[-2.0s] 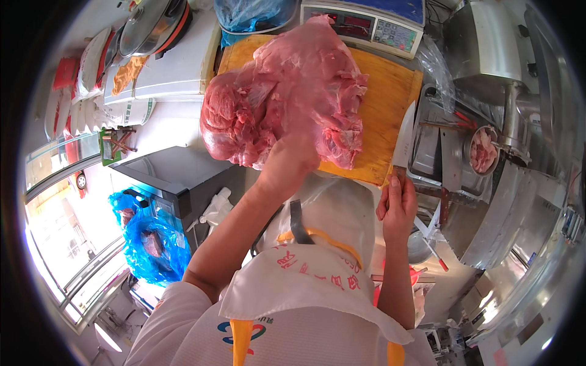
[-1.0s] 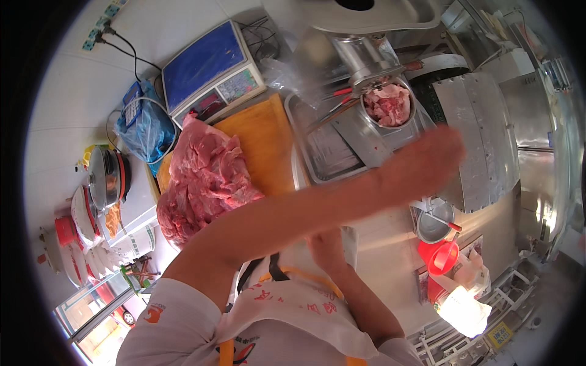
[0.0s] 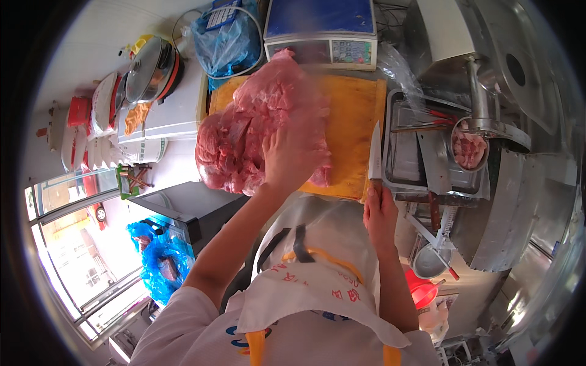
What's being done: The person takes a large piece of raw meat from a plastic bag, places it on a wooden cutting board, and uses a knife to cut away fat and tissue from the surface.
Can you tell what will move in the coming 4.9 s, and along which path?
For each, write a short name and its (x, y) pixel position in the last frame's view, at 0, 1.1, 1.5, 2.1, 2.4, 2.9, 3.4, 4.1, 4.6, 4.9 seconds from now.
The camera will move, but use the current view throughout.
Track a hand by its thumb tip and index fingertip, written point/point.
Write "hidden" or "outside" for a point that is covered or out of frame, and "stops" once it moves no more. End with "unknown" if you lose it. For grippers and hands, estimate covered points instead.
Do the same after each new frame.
pointed knife with wooden handle: (375, 163) (358, 166) (353, 163) (356, 164) (337, 157) (317, 159) (307, 159) (292, 170) (289, 184) (298, 169)
left hand: (311, 146)/(298, 125) (294, 147)/(292, 143) (297, 140)/(301, 131) (316, 140)/(309, 142) (296, 142)/(297, 142) (283, 141)/(283, 140) (282, 151)/(279, 150) (277, 163)/(276, 162) (266, 168)/(265, 169) (261, 165)/(261, 164)
right hand: (372, 189)/(369, 197) (354, 191)/(351, 198) (348, 188)/(346, 193) (351, 188)/(349, 194) (340, 187)/(339, 190) (330, 174)/(336, 178) (325, 175)/(326, 179) (308, 187)/(310, 194) (305, 206)/(309, 207) (312, 194)/(313, 196)

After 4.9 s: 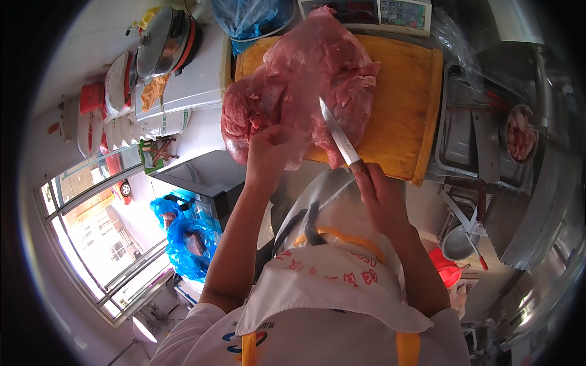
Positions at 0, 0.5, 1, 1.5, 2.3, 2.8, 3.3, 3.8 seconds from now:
pointed knife with wooden handle: (344, 145) (349, 152) (374, 144) (338, 149) (332, 158) (327, 147) (321, 160) (374, 153)
left hand: (300, 140)/(299, 138) (292, 147)/(293, 143) (329, 136)/(325, 137) (308, 138)/(299, 144) (292, 150)/(275, 157) (288, 153)/(269, 160) (278, 157)/(259, 165) (325, 134)/(321, 124)
right hand: (360, 175)/(360, 176) (368, 184)/(365, 182) (384, 176)/(377, 177) (356, 178)/(355, 176) (350, 193)/(353, 189) (342, 185)/(347, 176) (339, 192)/(344, 185) (379, 188)/(375, 186)

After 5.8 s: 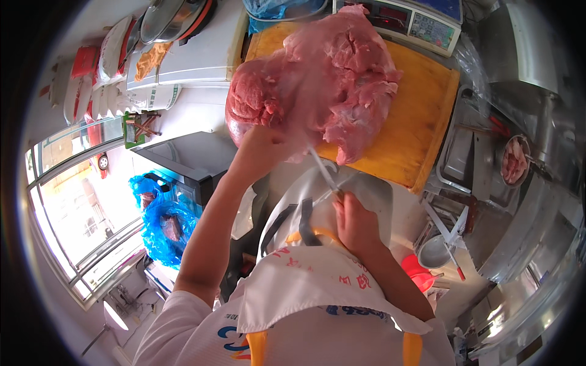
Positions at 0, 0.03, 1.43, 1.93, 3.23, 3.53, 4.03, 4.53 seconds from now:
pointed knife with wooden handle: (326, 175) (331, 172) (453, 238) (455, 241) (450, 197) (438, 179) (413, 149) (358, 90)
large piece of raw meat: (314, 87) (316, 86) (383, 85) (383, 85) (332, 85) (329, 86) (327, 83) (331, 80)
left hand: (294, 143)/(289, 154) (293, 144)/(289, 154) (515, 165)/(525, 168) (521, 173)/(528, 177) (366, 92)/(373, 81) (356, 75)/(355, 73) (345, 69)/(343, 67) (348, 59)/(347, 57)
right hand: (338, 203)/(344, 194) (342, 203)/(348, 194) (435, 255)/(430, 251) (437, 258)/(432, 253) (436, 224)/(429, 221) (427, 208)/(420, 207) (407, 179)/(399, 182) (357, 115)/(360, 113)

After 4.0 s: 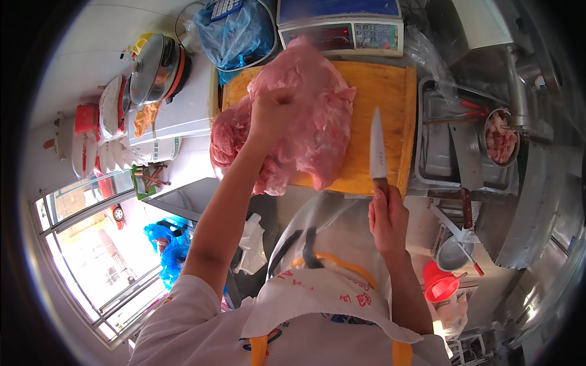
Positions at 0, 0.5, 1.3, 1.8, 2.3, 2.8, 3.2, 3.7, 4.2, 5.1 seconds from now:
pointed knife with wooden handle: (378, 160) (312, 119) (398, 163) (424, 204) (431, 192) (399, 162) (386, 157) (372, 147) (371, 148) (343, 123)
large piece of raw meat: (287, 119) (287, 116) (298, 117) (298, 117) (298, 117) (296, 115) (291, 114) (302, 115) stops
left hand: (301, 102)/(301, 100) (298, 93)/(299, 91) (345, 99)/(345, 97) (499, 156)/(499, 145) (344, 110)/(351, 93) (310, 90)/(311, 86) (341, 103)/(349, 94) (334, 93)/(341, 86) (328, 112)/(338, 99) (332, 100)/(328, 93)
right hand: (378, 191)/(372, 195) (315, 143)/(320, 139) (393, 193)/(386, 198) (413, 229)/(405, 231) (422, 218)/(413, 222) (395, 191)/(387, 196) (383, 186)/(377, 191) (371, 176)/(365, 187) (368, 177)/(365, 185) (347, 147)/(346, 148)

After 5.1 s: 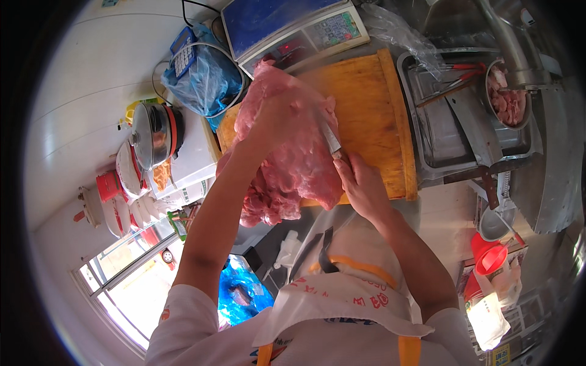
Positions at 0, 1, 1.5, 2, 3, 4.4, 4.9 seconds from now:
pointed knife with wooden handle: (330, 137) (333, 144) (330, 146) (327, 127) (382, 125) (359, 109) (407, 166)
thin strip of pale fat: hidden hidden hidden hidden hidden (325, 51) (360, 93)
left hand: (310, 119)/(304, 113) (294, 127)/(290, 123) (300, 125)/(296, 121) (307, 123)/(303, 121) (332, 103)/(329, 97) (320, 52)/(320, 45) (371, 110)/(372, 105)
right hand: (339, 162)/(341, 160) (339, 169)/(348, 164) (338, 163)/(348, 159) (335, 145)/(345, 145) (390, 153)/(382, 158) (368, 134)/(376, 130) (411, 194)/(412, 190)

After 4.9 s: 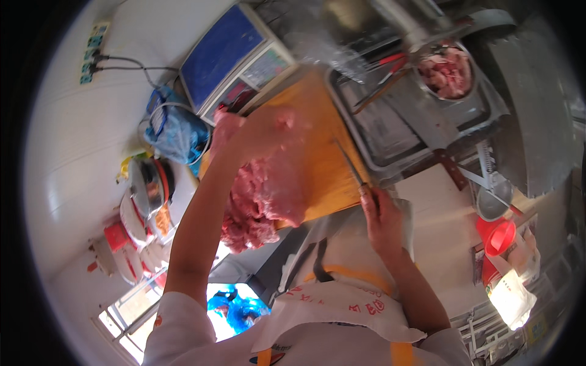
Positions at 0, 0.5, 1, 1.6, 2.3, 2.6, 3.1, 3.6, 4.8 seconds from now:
pointed knife with wooden handle: (354, 172) (374, 197) (366, 174) (358, 150) (309, 155) (310, 156) (305, 160) (297, 166) (266, 160)
thin strip of pale fat: (287, 120) (450, 64) hidden hidden hidden hidden hidden hidden hidden
left hand: (301, 132)/(303, 127) (441, 93)/(430, 89) (285, 189)/(258, 179) (275, 162)/(256, 152) (266, 161)/(262, 151) (275, 155)/(270, 153) (268, 157)/(263, 152) (261, 153)/(258, 151) (256, 169)/(254, 174)
right hand: (364, 197)/(367, 193) (380, 211)/(381, 206) (380, 193)/(378, 192) (376, 176)/(373, 180) (330, 172)/(331, 176) (331, 171)/(333, 177) (327, 180)/(327, 180) (319, 176)/(323, 179) (298, 176)/(303, 171)

